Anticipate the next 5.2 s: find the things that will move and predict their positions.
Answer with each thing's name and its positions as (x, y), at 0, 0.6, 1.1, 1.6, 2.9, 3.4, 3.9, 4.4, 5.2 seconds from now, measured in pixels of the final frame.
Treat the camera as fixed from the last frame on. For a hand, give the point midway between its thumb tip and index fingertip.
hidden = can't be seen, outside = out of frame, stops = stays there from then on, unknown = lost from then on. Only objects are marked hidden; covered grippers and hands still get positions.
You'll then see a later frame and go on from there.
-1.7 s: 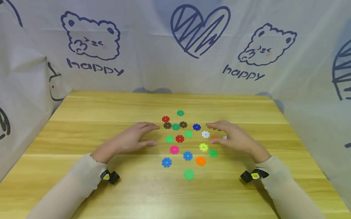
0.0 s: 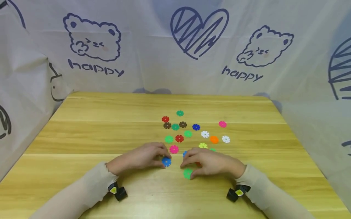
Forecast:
blue snowflake building disc: (166, 162) (167, 162) (166, 162) (166, 162) (170, 156) (170, 152) stops
light green snowflake building disc: (188, 174) (188, 173) (188, 173) (188, 171) (186, 150) (184, 145) (183, 145) (181, 145) (180, 147)
left hand: (168, 161) (168, 161) (167, 161) (167, 160) (170, 153) (170, 149) stops
right hand: (183, 169) (184, 170) (184, 170) (184, 170) (183, 148) (181, 144) (181, 145) (180, 144) (178, 147)

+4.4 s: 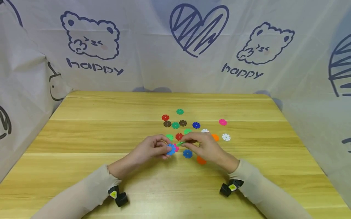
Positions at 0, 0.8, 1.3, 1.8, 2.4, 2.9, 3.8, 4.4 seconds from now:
blue snowflake building disc: (171, 149) (171, 150) (171, 152) (170, 156) (171, 149) (170, 152) (165, 146) (163, 145)
light green snowflake building disc: (181, 144) (180, 146) (177, 149) (175, 154) (176, 147) (177, 146) (174, 145) (173, 145)
right hand: (180, 143) (179, 145) (177, 148) (176, 151) (177, 145) (177, 144) (178, 144) (182, 146)

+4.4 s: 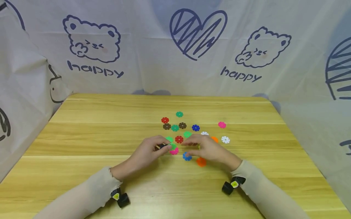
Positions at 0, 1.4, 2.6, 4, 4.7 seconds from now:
blue snowflake building disc: (187, 156) (188, 156) (186, 152) (182, 144) (181, 144)

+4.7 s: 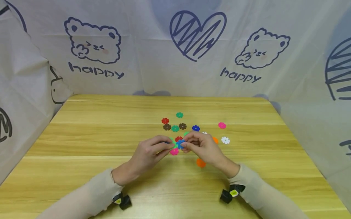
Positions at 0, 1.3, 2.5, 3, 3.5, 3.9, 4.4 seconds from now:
left hand: (173, 147) (177, 138) stops
right hand: (181, 143) (181, 140) (192, 145) (195, 155) (196, 161) (197, 161) (197, 158)

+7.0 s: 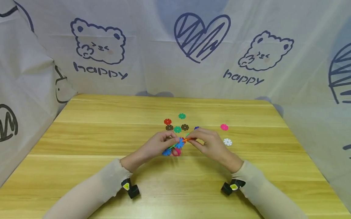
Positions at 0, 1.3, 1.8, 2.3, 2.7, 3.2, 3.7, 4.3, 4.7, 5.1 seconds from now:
blue snowflake building disc: (167, 151) (165, 143) hidden hidden hidden hidden hidden hidden hidden hidden
light green snowflake building disc: (173, 147) (171, 141) (168, 145) (164, 140) (163, 141) (162, 142) (161, 142) (162, 143) (162, 143) hidden
blue snowflake building disc: (179, 144) (178, 141) (174, 142) (171, 138) (170, 138) stops
orange snowflake building disc: (187, 140) (186, 140) (182, 141) (181, 139) (177, 136) stops
pink snowflake building disc: (176, 152) (176, 152) (176, 152) (176, 152) (176, 152) (176, 152) (176, 151) (179, 152) (183, 140) (184, 136)
left hand: (178, 140) (180, 138) (181, 142) (177, 138) (175, 134) (173, 133) (172, 132) (172, 133) (173, 134) (174, 136)
right hand: (186, 139) (185, 139) (182, 141) (184, 137) (180, 140) (173, 146) (174, 149) (177, 147) (182, 136) (184, 133)

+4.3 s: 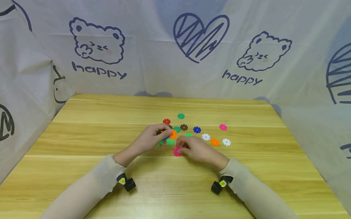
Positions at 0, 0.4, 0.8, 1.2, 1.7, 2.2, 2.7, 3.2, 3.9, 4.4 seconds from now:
blue snowflake building disc: hidden hidden hidden hidden hidden hidden hidden hidden (163, 155) (163, 163)
light green snowflake building disc: (161, 143) (161, 143) hidden hidden hidden hidden (164, 136) (164, 138) (167, 150) (167, 157)
blue snowflake building disc: (166, 139) (166, 138) (166, 138) (166, 138) (167, 137) (168, 136) (169, 135) (169, 134) (172, 144) (171, 149)
orange snowflake building disc: (173, 135) (173, 135) (174, 136) (176, 135) (178, 138) (179, 141) (178, 135) (177, 135) (177, 140) (175, 143)
pink snowflake building disc: (178, 151) (182, 140) (183, 136) (183, 136) (183, 137) (183, 139) (185, 134) (184, 133) (182, 135) (180, 137)
left hand: (171, 133) (172, 134) (173, 136) (173, 136) (174, 137) (175, 139) (175, 135) (173, 135) (176, 131) (178, 136)
right hand: (176, 147) (181, 136) (183, 133) (182, 132) (182, 134) (182, 135) (182, 130) (181, 130) (181, 130) (179, 132)

